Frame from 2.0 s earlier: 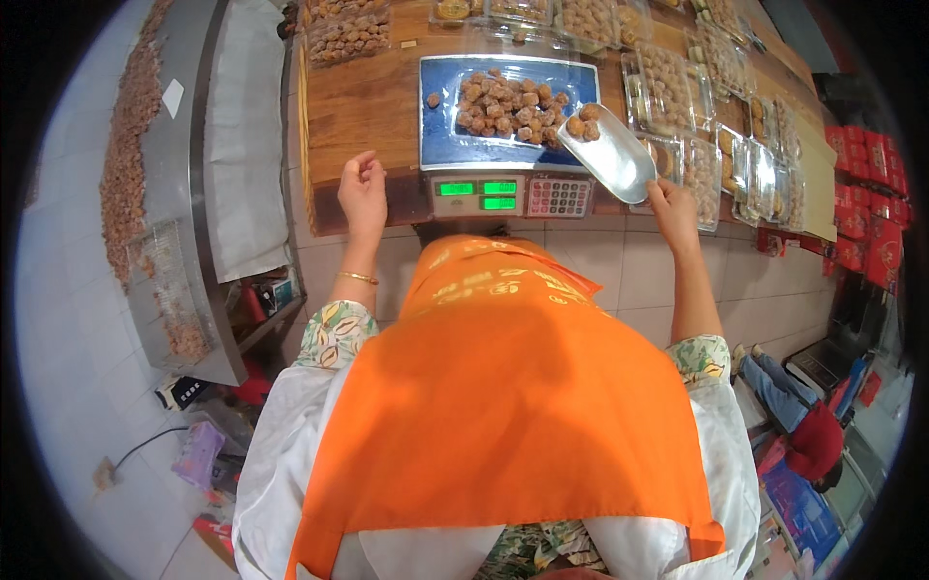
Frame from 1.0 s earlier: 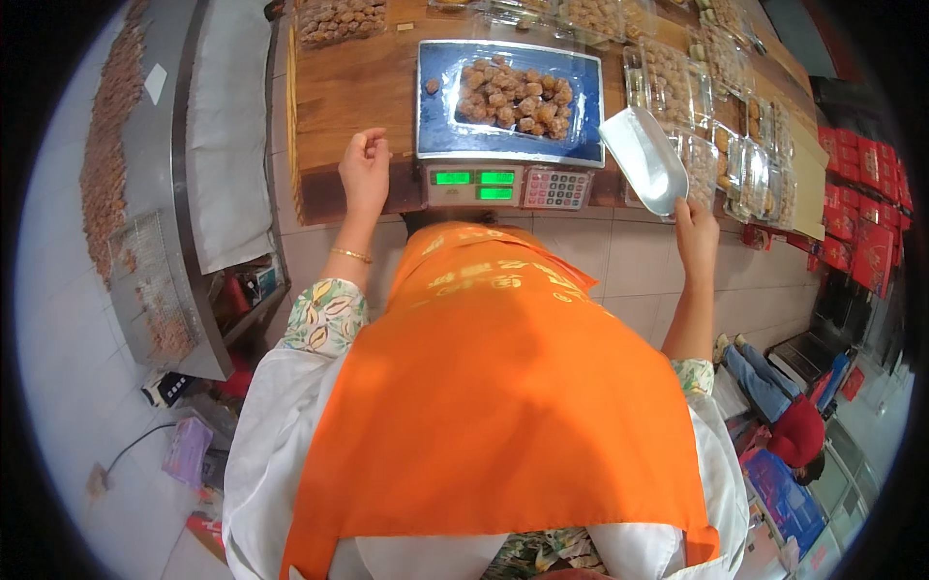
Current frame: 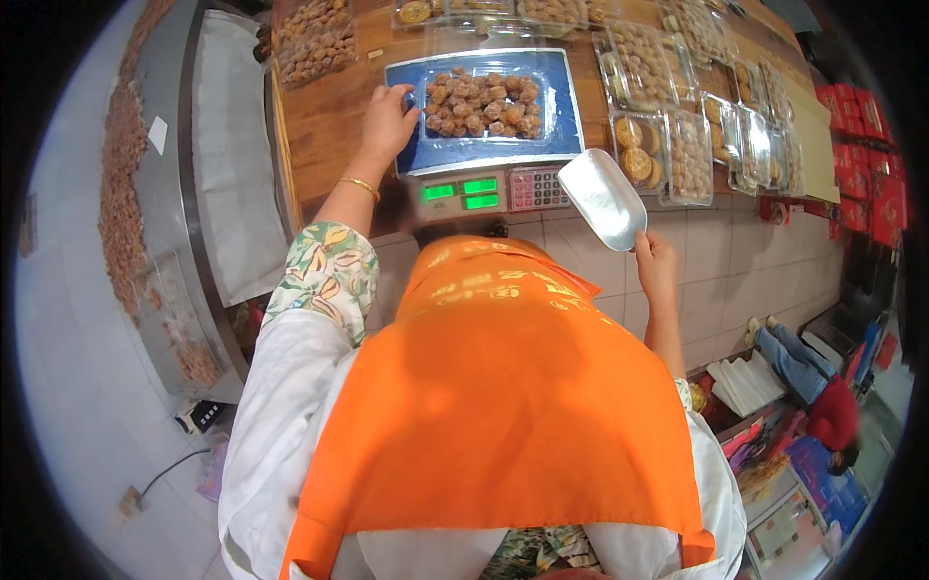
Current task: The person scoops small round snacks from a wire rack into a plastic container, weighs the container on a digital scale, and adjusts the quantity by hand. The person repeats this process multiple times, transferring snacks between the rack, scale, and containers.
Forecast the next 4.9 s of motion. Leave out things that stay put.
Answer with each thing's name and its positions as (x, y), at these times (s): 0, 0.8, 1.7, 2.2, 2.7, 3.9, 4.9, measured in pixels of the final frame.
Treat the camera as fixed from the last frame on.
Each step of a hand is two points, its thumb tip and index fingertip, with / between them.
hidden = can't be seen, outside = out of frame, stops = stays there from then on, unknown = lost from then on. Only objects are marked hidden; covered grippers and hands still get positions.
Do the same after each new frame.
metal scoop: (604, 199) (610, 211) (613, 261) (618, 263) (618, 244) (564, 212) (598, 250)
single round brown snack: (408, 100) (418, 74) hidden hidden hidden hidden hidden
left hand: (414, 112)/(411, 92) (424, 78)/(419, 67) (493, 36)/(473, 23) (488, 37)/(470, 28) (451, 20)/(444, 13) (463, 134)/(449, 112) (531, 118)/(542, 99)
right hand: (639, 233)/(636, 245) (642, 247)/(637, 261) (640, 298)/(638, 314) (644, 298)/(643, 315) (645, 283)/(642, 300) (603, 244)/(608, 261) (627, 288)/(626, 304)

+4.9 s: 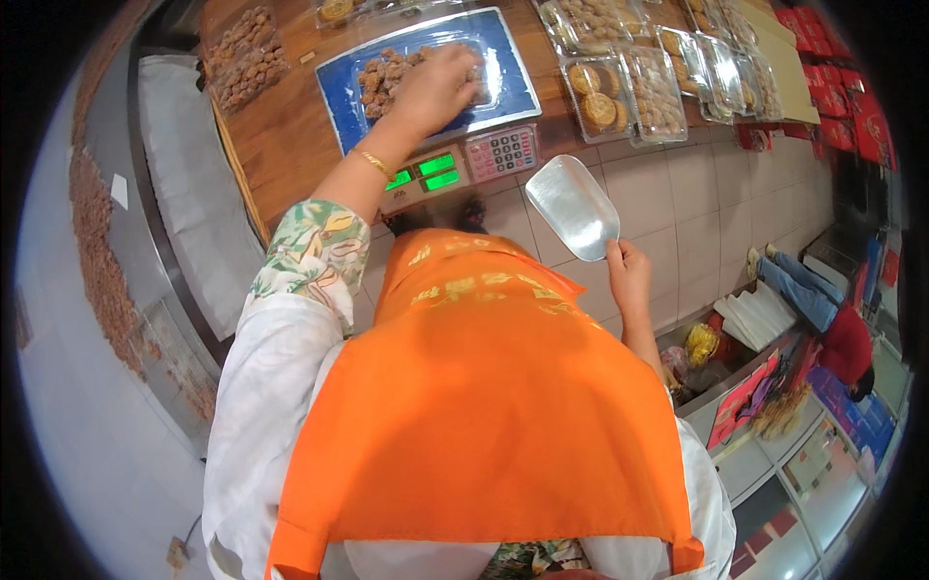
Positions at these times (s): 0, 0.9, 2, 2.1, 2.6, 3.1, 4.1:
metal scoop: (573, 207) (440, 178) (345, 271) (355, 271) (445, 261) (490, 256) (510, 247)
left hand: (473, 85)/(480, 62) (256, 311)/(256, 310) (192, 342)/(186, 337) (207, 288)/(203, 280) (376, 106)/(373, 97) (393, 43)/(392, 36) (389, 49)/(400, 48)
right hand: (611, 242)/(613, 259) (510, 184)/(525, 197) (410, 278)/(427, 285) (421, 281)/(436, 290) (497, 292)/(499, 301) (522, 295)/(519, 309) (541, 288)/(536, 302)

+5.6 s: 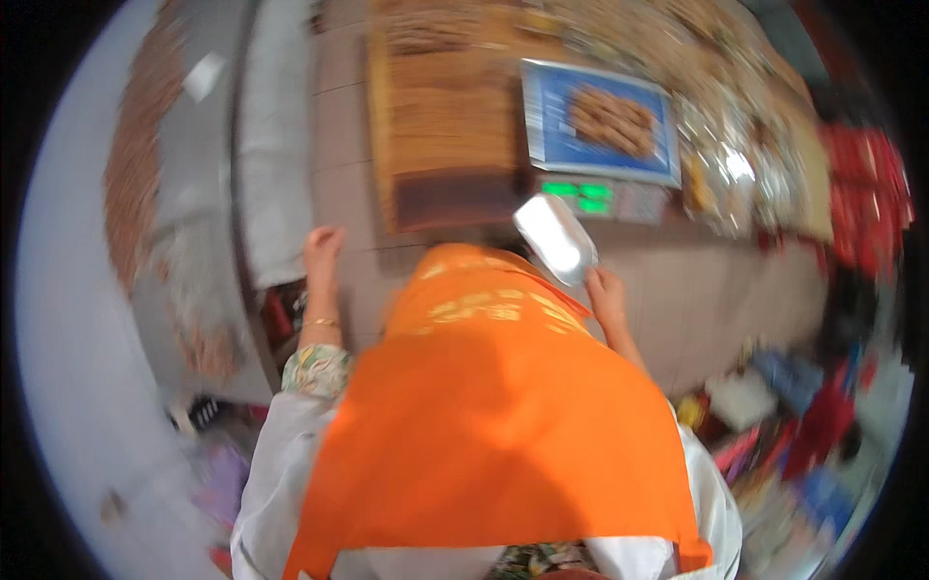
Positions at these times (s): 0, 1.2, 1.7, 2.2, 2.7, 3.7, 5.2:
metal scoop: (556, 239) (484, 178) (482, 166) stops
clear plastic container filled with round snacks: (613, 122) (613, 122) (613, 122) (636, 143) (637, 140) (625, 144) (474, 85)
left hand: (341, 231)/(335, 230) (381, 186)/(379, 181) (579, 115)/(577, 98) (624, 148)/(636, 125) (615, 127)/(626, 110) (595, 122)/(572, 101) (434, 81)/(424, 75)
right hand: (590, 270)/(587, 281) (511, 200)/(520, 210) (540, 219)/(538, 199) (660, 154)/(670, 143) (662, 151)/(667, 136) (667, 153)/(670, 143) (512, 92)/(526, 81)

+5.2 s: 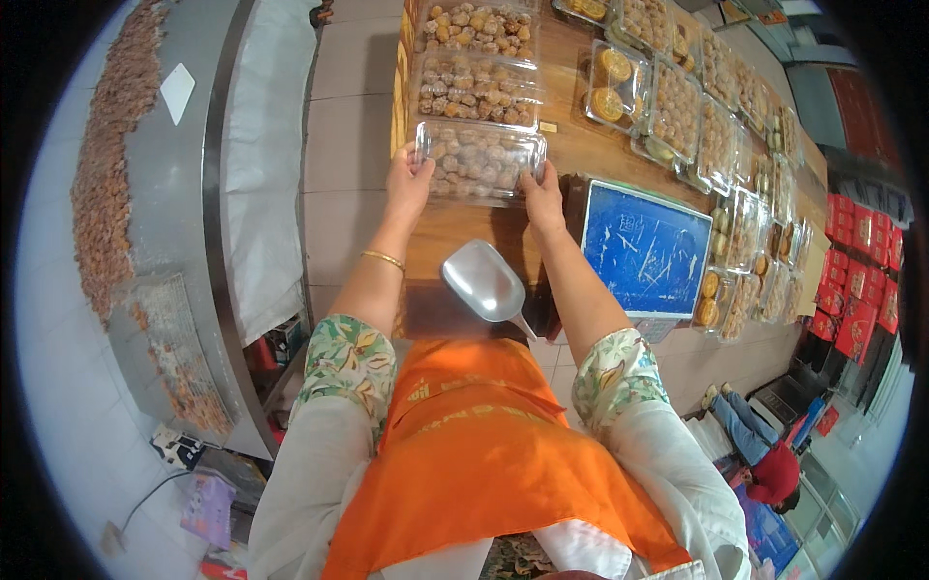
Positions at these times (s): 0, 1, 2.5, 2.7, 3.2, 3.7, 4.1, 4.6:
left hand: (433, 160)/(419, 144) (443, 315)/(426, 285) (279, 503)/(268, 501) (305, 554)/(297, 564) (405, 546)/(419, 550) (411, 539)/(422, 542) (413, 537)/(417, 538) outside
right hand: (522, 173)/(538, 156) (458, 273)/(416, 268) (338, 443)/(331, 411) (330, 407)/(323, 378) (300, 431)/(294, 416) (326, 445)/(320, 432) (336, 465)/(332, 454) outside

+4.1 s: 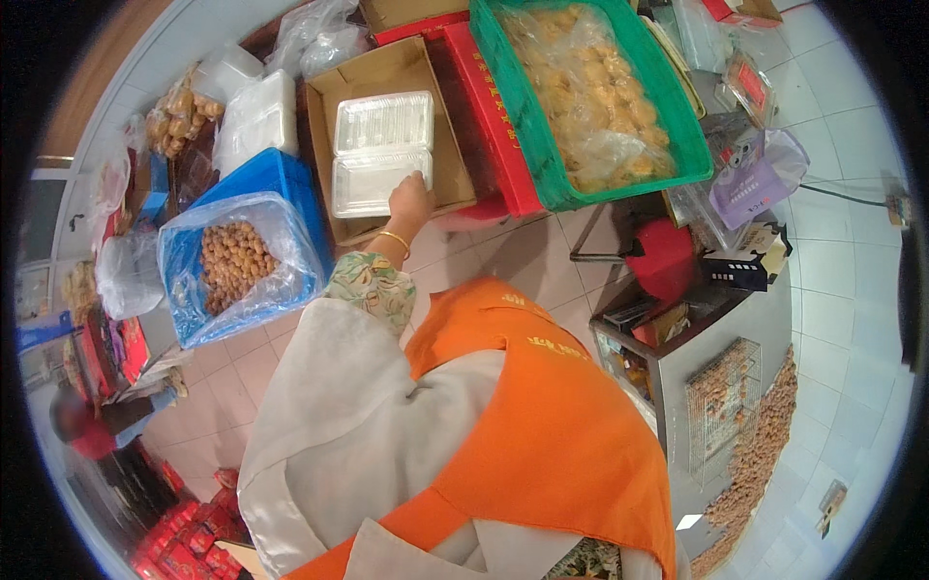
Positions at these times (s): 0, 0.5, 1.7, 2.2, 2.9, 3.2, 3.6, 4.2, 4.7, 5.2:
empty clear clamshell container: hidden (396, 88) (585, 255) (596, 262) (442, 201) (309, 225) (287, 247) (302, 260) (312, 329) (348, 342)
empty clear clamshell container: hidden (394, 89) (586, 256) (597, 262) (595, 159) (455, 113) (375, 134) (363, 170) stops
empty clear clamshell container: hidden (394, 89) (586, 257) (598, 263) (439, 203) (308, 226) (286, 247) (297, 265) (306, 341) (344, 356)
left hand: (429, 191)/(419, 185) (367, 134)/(364, 137) (581, 182)/(581, 133) (615, 225)/(603, 136) (390, 202)/(382, 177) (280, 256)/(263, 243) (250, 305)/(235, 290) (266, 294)/(243, 274) (286, 349)/(243, 315) (326, 355)/(251, 332)
right hand: (585, 386)/(586, 378) (543, 246)/(537, 221) (613, 235)/(580, 239) (607, 254)/(595, 249) (632, 150)/(629, 145) (507, 111)/(509, 105) (402, 159)/(398, 152) (308, 299)/(295, 288) (333, 350)/(320, 337) (359, 367)/(346, 356)

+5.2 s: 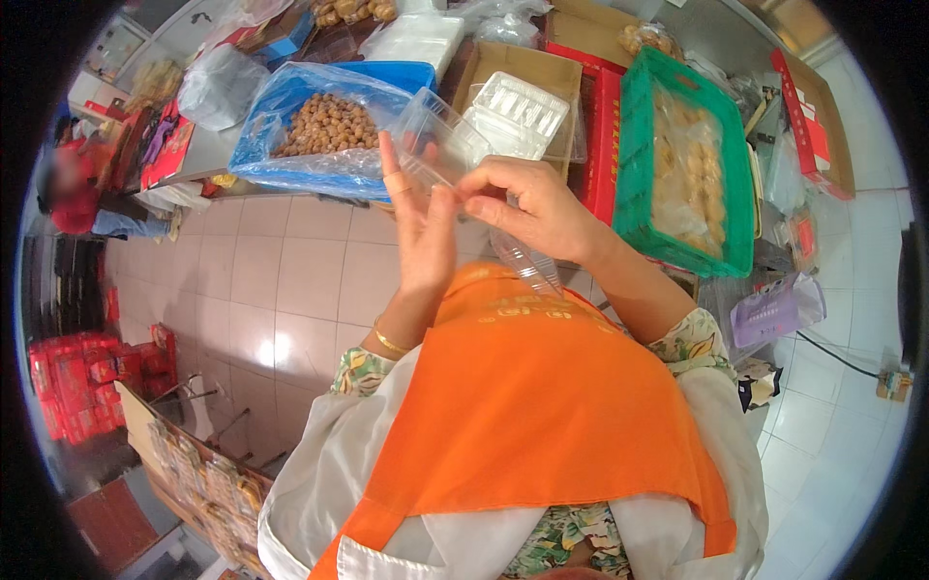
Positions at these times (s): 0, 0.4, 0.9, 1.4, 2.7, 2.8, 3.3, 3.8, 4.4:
metal scoop: hidden hidden hidden hidden hidden hidden outside (410, 560) (383, 533)
empty clear clamshell container: (472, 188) (452, 185) (543, 153) (682, 224) (731, 343) (727, 376) (697, 446) (649, 509) (651, 507)
empty clear clamshell container: (472, 188) (451, 185) (491, 205) (523, 122) (569, 148) (569, 148) (569, 148) hidden hidden
left hand: (448, 186)/(382, 139) (475, 202)/(397, 145) (435, 172)/(426, 155) (476, 123)/(471, 119) (673, 344)/(715, 320) (678, 354)/(707, 338) (674, 423)/(678, 427) (665, 499)/(666, 498) (667, 506)/(667, 497)
right hand: (471, 208)/(463, 197) (480, 211)/(471, 202) (608, 137)/(593, 153) (771, 253)/(757, 261) (684, 289)/(703, 286) (677, 312)/(702, 308) (633, 508)/(638, 512) (402, 540)/(392, 548) (381, 514)/(382, 508)

